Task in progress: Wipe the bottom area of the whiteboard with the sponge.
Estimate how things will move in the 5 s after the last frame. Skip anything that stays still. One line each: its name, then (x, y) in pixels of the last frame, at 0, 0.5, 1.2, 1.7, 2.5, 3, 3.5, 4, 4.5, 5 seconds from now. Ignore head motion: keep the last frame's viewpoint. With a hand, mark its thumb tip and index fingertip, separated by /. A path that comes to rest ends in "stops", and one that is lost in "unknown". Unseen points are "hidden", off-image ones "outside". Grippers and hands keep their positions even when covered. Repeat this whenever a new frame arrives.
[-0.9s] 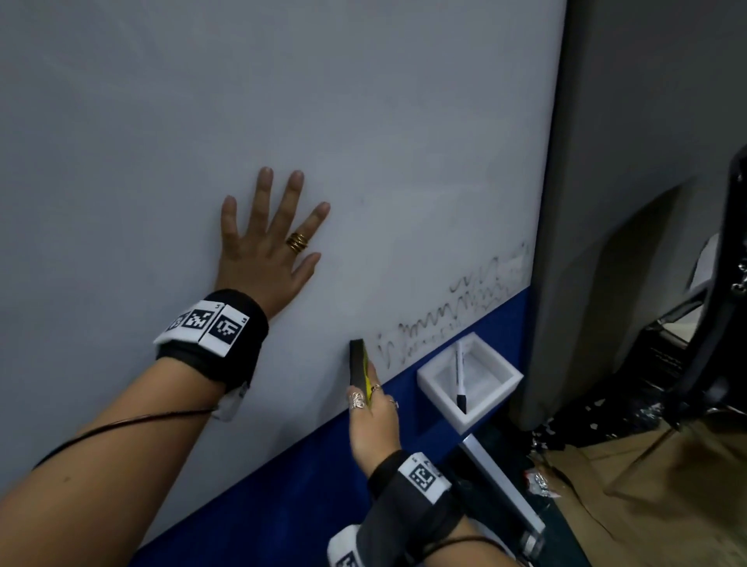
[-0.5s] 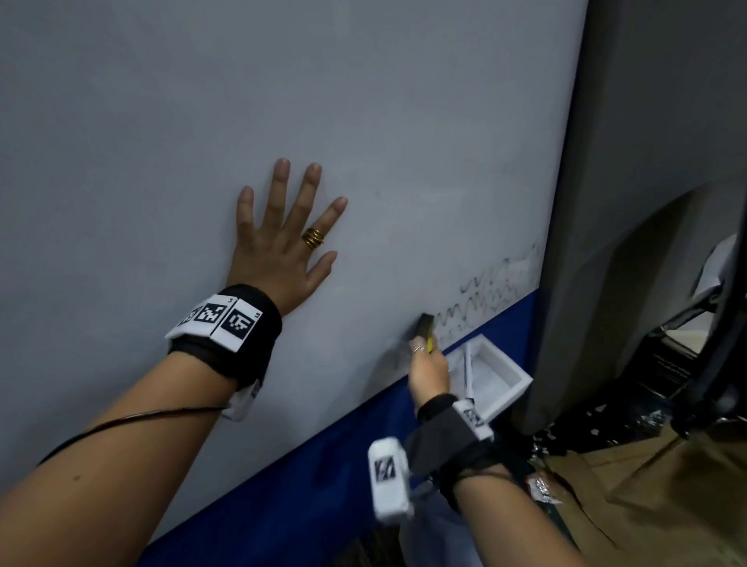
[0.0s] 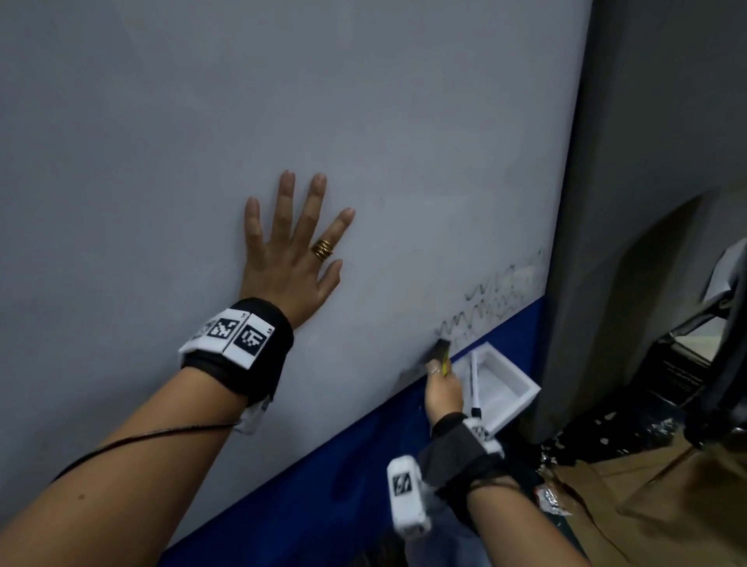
yellow and black sponge: (440, 355) (460, 344) (430, 359) (464, 328) (460, 315) (478, 300) (509, 288) (526, 283) (533, 300) (516, 313)
left hand: (340, 258)/(351, 204) (406, 273)/(429, 236) (409, 274)/(431, 235) (408, 274)/(429, 235) (410, 274)/(431, 234) (441, 259)/(466, 227) (449, 258)/(472, 218) stops
right hand: (426, 361)/(437, 346) (451, 344)/(465, 333) (422, 363)/(418, 362) (452, 331)/(449, 335) (448, 324)/(447, 328) (468, 315)/(464, 320) (502, 293)/(506, 289) (517, 286)/(515, 291) (530, 292)/(534, 302) (511, 300)/(510, 305)

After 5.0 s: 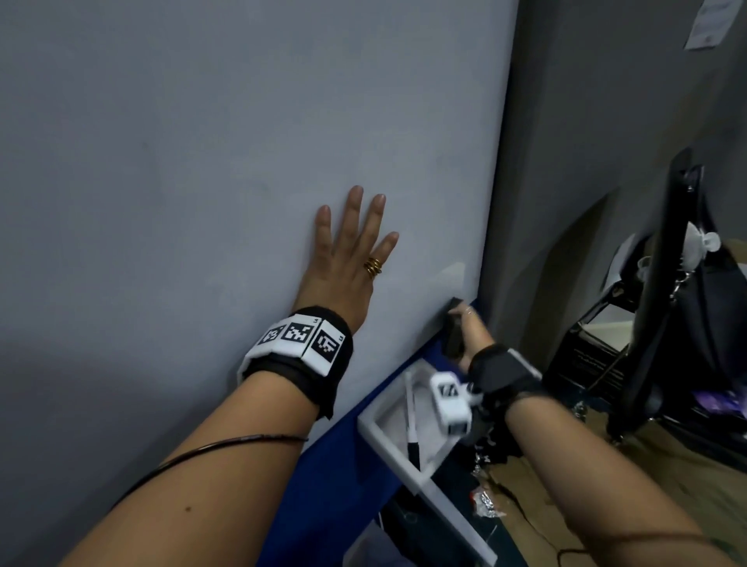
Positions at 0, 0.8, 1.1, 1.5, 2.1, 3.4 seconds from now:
yellow and black sponge: (453, 326) (482, 294) (468, 310) (445, 344) (431, 357) (319, 210)
left hand: (376, 269)/(405, 221) (375, 271)/(406, 223) (375, 270)/(404, 223) (374, 272)/(405, 226) (367, 275)/(405, 229) (102, 256)/(158, 193)
right hand: (446, 311)/(445, 318) (475, 288)/(472, 295) (462, 303)/(461, 311) (442, 330)/(438, 340) (430, 342)/(422, 349) (343, 293)/(318, 205)

